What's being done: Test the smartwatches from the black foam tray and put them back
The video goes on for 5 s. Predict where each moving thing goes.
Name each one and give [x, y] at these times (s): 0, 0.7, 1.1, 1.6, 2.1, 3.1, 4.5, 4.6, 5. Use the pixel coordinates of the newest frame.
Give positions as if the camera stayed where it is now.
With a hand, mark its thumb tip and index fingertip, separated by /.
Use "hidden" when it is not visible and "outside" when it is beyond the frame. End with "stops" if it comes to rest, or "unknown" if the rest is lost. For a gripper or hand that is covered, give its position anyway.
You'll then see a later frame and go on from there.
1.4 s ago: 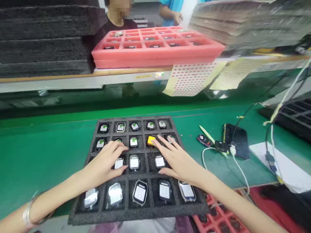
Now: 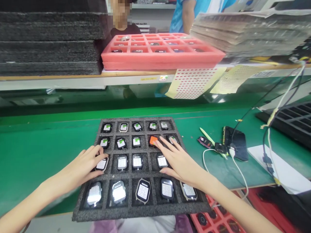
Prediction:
black smartwatch: [154, 140] [154, 140] [154, 140] [154, 140] [154, 140] [154, 140] [153, 141] [152, 142] [150, 150]
left hand: [102, 168]/[108, 159] [103, 167]/[108, 159] [103, 167]/[108, 159] [103, 166]/[108, 159] [103, 167]/[108, 159] [102, 167]/[108, 158] [152, 147]/[153, 139] [153, 147]/[154, 137] [150, 157]/[156, 142]
right hand: [159, 168]/[154, 142] [159, 168]/[155, 141] [159, 167]/[156, 140] [157, 169]/[153, 142] [158, 168]/[154, 141] [157, 170]/[155, 142] [182, 148]/[174, 137] [179, 141]/[170, 135] [153, 157]/[147, 136]

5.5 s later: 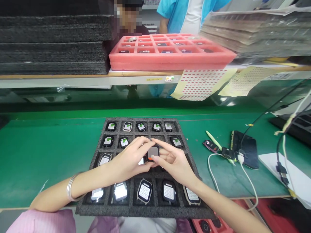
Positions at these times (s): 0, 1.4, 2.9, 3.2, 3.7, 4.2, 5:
black smartwatch: [153, 153] [224, 175] [187, 159] stops
light green pen: [216, 143] [216, 143] [223, 114] [198, 115] [200, 117] [208, 152] [226, 160]
left hand: [153, 161]/[160, 144] [216, 181]/[241, 165] [192, 100]/[186, 94] [196, 102]/[193, 100] [190, 101]/[191, 100] [172, 122]/[174, 112] [189, 166]/[185, 154]
right hand: [153, 156]/[150, 137] [235, 175]/[218, 152] [228, 111]/[234, 95] [193, 100]/[192, 99] [194, 98]/[188, 98] [197, 132]/[193, 134] [199, 151]/[192, 151]

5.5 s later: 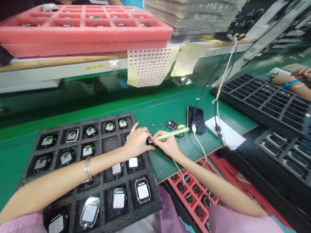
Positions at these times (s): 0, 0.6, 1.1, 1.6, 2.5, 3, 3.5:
black smartwatch: [151, 141] [151, 140] [156, 127] stops
light green pen: [172, 134] [175, 133] [167, 132] stops
silver smartwatch: hidden hidden hidden [22, 191] [39, 162] [71, 148] [71, 148]
black smartwatch: [133, 162] [133, 162] [133, 162] [132, 153] [116, 140] stops
left hand: [157, 145]/[151, 139] [156, 147]/[152, 139] [139, 130]/[138, 115] [37, 188]/[28, 169] [54, 170]/[54, 150] [85, 157]/[83, 135] [78, 143]/[85, 131]
right hand: [150, 137]/[154, 140] [154, 135]/[158, 140] [167, 123]/[160, 119] [135, 159]/[130, 149] [112, 155]/[111, 131] [110, 139]/[109, 127] [117, 134]/[110, 127]

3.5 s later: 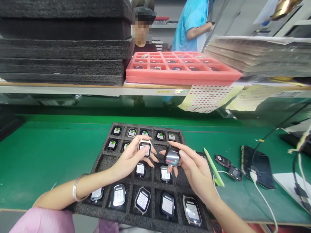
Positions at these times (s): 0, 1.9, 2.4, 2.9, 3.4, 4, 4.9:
silver smartwatch: [144, 148] hidden hidden [137, 155] [154, 163] [152, 159] [152, 164]
black smartwatch: [173, 156] hidden hidden [181, 160] [180, 165] [177, 168] [175, 172]

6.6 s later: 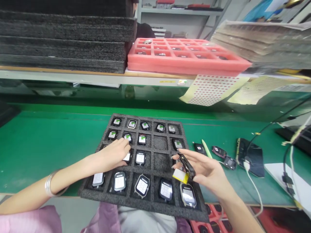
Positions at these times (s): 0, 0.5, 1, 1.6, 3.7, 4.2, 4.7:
black smartwatch: [127, 157] [146, 139] [147, 147] [150, 151] hidden hidden [142, 164]
black smartwatch: [186, 166] [177, 151] [175, 151] [177, 153] hidden hidden [176, 157]
left hand: [125, 161]/[129, 153] [148, 151]/[149, 135] [152, 161]/[155, 140] [154, 147]/[159, 145] unknown
right hand: [191, 175]/[179, 150] [179, 157]/[171, 143] [170, 158]/[174, 141] [178, 155]/[176, 142] unknown

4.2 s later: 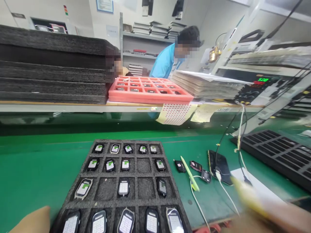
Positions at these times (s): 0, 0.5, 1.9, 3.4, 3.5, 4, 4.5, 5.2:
black smartwatch: hidden [111, 185] [133, 182] [117, 184] stops
black smartwatch: hidden [152, 175] [154, 180] [140, 183] [139, 184] stops

